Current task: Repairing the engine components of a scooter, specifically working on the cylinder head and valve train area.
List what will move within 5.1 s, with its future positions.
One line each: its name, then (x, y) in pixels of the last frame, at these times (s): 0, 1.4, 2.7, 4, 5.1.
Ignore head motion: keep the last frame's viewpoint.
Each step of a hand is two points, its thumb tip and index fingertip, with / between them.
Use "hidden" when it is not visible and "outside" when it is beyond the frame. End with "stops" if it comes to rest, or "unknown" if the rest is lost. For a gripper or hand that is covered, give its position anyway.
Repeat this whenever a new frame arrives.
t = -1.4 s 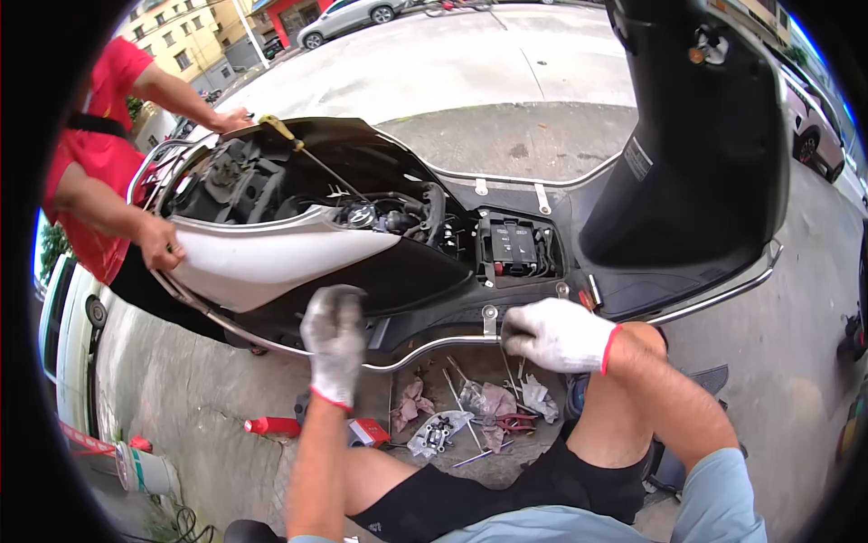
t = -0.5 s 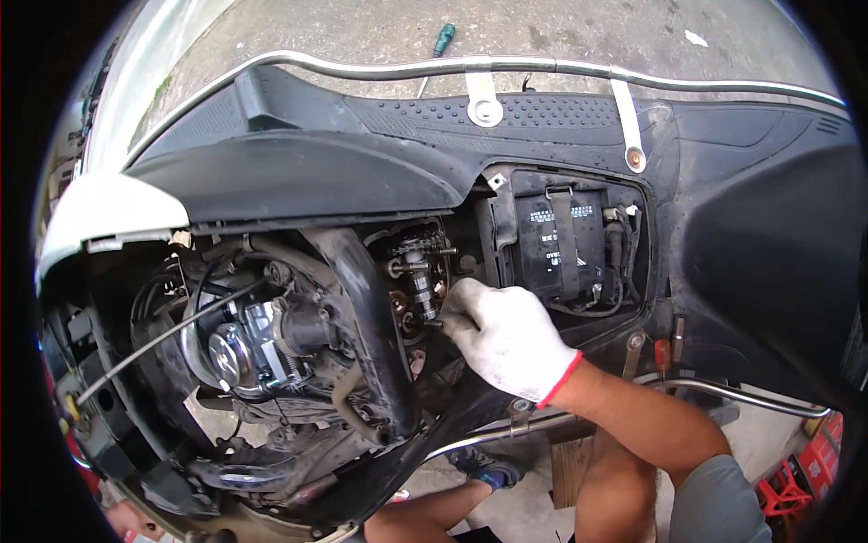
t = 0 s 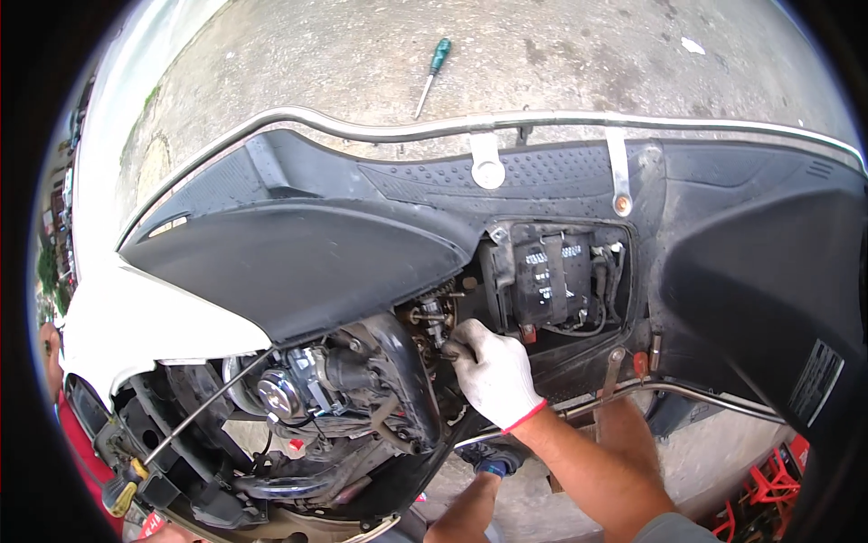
left hand: (294, 541)/(296, 536) outside/(302, 542) outside outside/(297, 542) (256, 541)/(242, 522)
right hand: (458, 346)/(459, 339) (465, 353)/(455, 335) (464, 347)/(455, 330) (460, 352)/(451, 331) (483, 271)/(479, 253)

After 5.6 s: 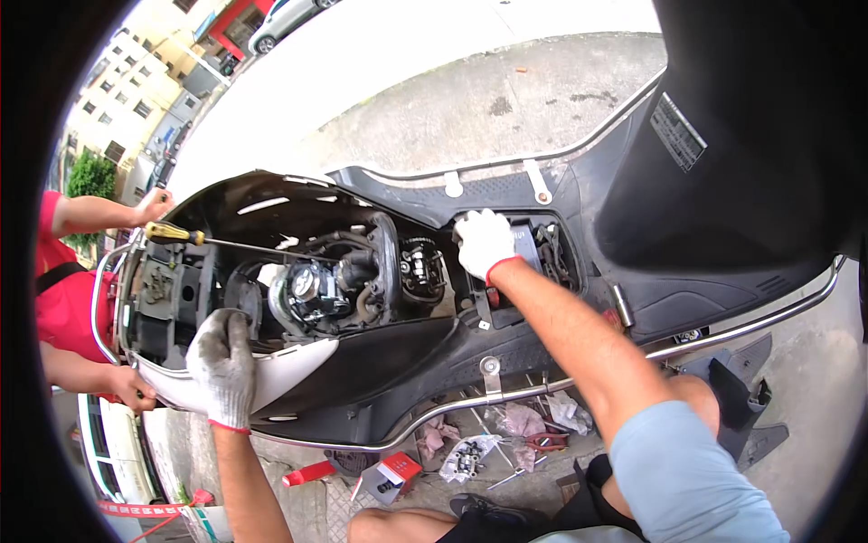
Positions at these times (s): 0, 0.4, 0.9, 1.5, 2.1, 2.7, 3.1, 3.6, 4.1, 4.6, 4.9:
left hand: (232, 314)/(235, 317) (374, 245)/(377, 235) (416, 244)/(416, 240) (411, 233)/(408, 235) stops
right hand: (464, 241)/(464, 239) (446, 249)/(444, 245) (437, 245)/(434, 242) (438, 247)/(432, 241) (436, 244)/(433, 242) stops

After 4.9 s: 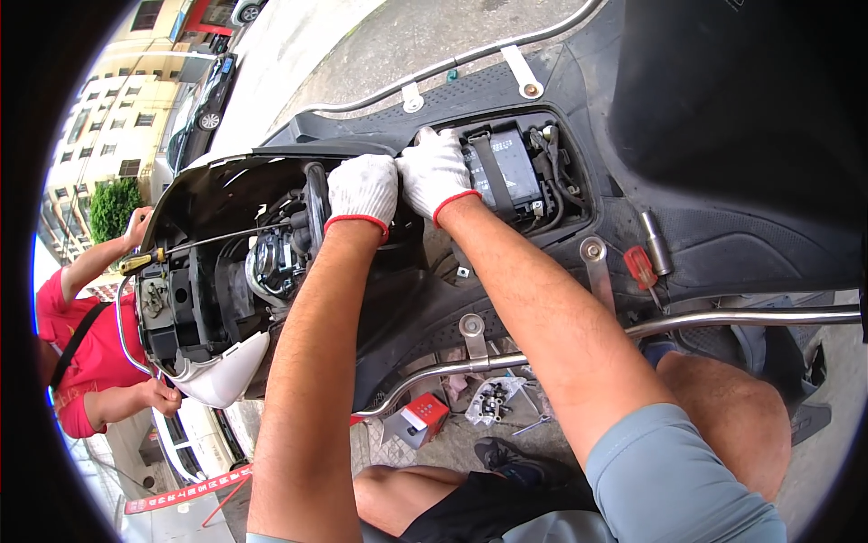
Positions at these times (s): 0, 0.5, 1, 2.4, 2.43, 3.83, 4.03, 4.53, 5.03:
left hand: (382, 171)/(377, 175) (381, 168)/(375, 173) (382, 171)/(377, 176) (375, 173)/(379, 169) (375, 173)/(380, 169) (362, 166)/(363, 164) stops

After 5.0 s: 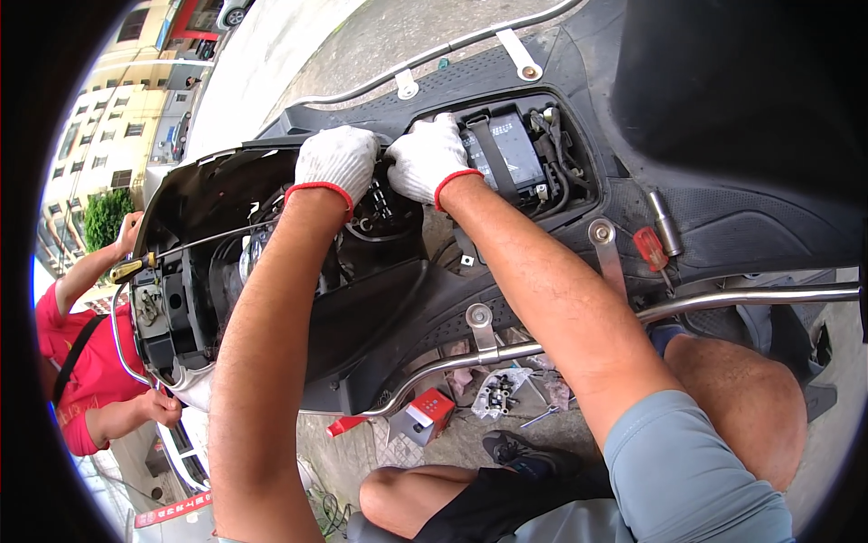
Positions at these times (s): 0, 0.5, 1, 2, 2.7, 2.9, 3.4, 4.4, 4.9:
left hand: (361, 153)/(361, 157) (353, 156)/(355, 154) (298, 161)/(299, 149) (337, 184)/(347, 182) (310, 159)/(325, 150) (292, 171)/(307, 158) (367, 384)/(377, 360) (447, 267)/(464, 246) (395, 232)/(400, 210)
right hand: (398, 170)/(399, 165) (394, 170)/(403, 166) (392, 171)/(400, 164) (395, 168)/(400, 162) (396, 168)/(401, 161) (395, 169)/(402, 163) (410, 197)/(411, 175) (455, 46)/(476, 39) (467, 51)/(483, 50)

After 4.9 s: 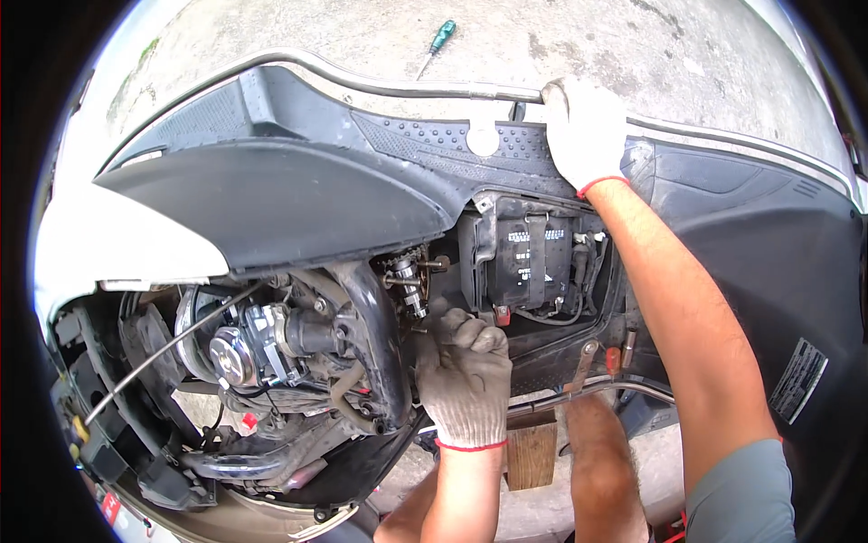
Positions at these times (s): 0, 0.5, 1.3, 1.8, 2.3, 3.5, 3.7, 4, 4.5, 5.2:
left hand: (421, 324)/(436, 305) (426, 324)/(419, 322) (429, 324)/(418, 332) (430, 322)/(419, 325) (426, 321)/(416, 323) (430, 325)/(426, 327) (436, 326)/(438, 323) (490, 376)/(520, 382) (482, 450)/(491, 450) (464, 463)/(464, 456)
right hand: (549, 91)/(558, 92) (555, 99)/(563, 96) (553, 103)/(561, 96) (562, 106)/(575, 88) (558, 100)/(569, 86) (552, 99)/(562, 93) (550, 100)/(562, 94) (550, 95)/(562, 91) (549, 80)/(558, 80) (560, 151)/(566, 127)

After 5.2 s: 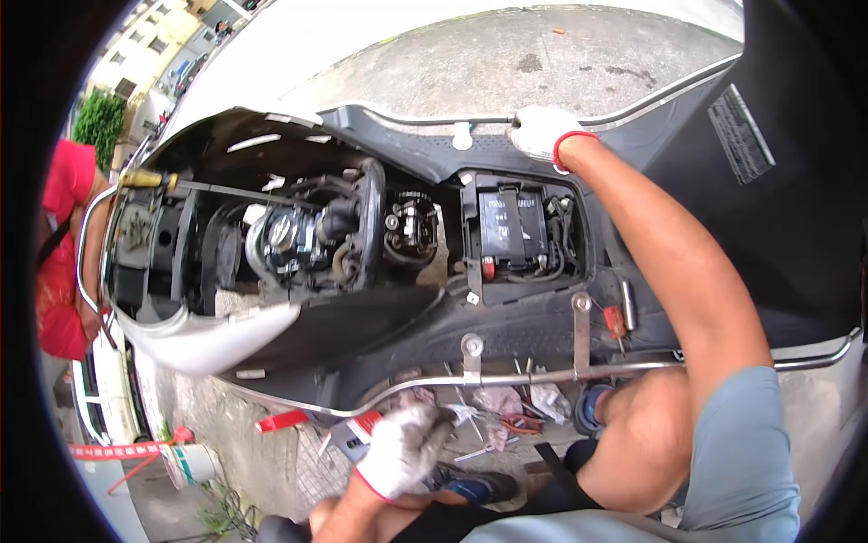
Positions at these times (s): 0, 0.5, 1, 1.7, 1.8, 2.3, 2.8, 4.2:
white cloth rag: (549, 402) (549, 402) (559, 407) (491, 250) (470, 239) (431, 225) (439, 219) (443, 214)
left hand: (443, 426)/(444, 417) (329, 434)/(333, 422) (353, 439)/(355, 427) (362, 360)/(361, 352) stops
right hand: (510, 135)/(522, 131) (498, 424)/(505, 408) (547, 406)/(553, 393) (484, 223)/(491, 210) (466, 212)/(478, 207) (428, 221)/(431, 232) (446, 217)/(449, 214) (440, 215)/(442, 221)

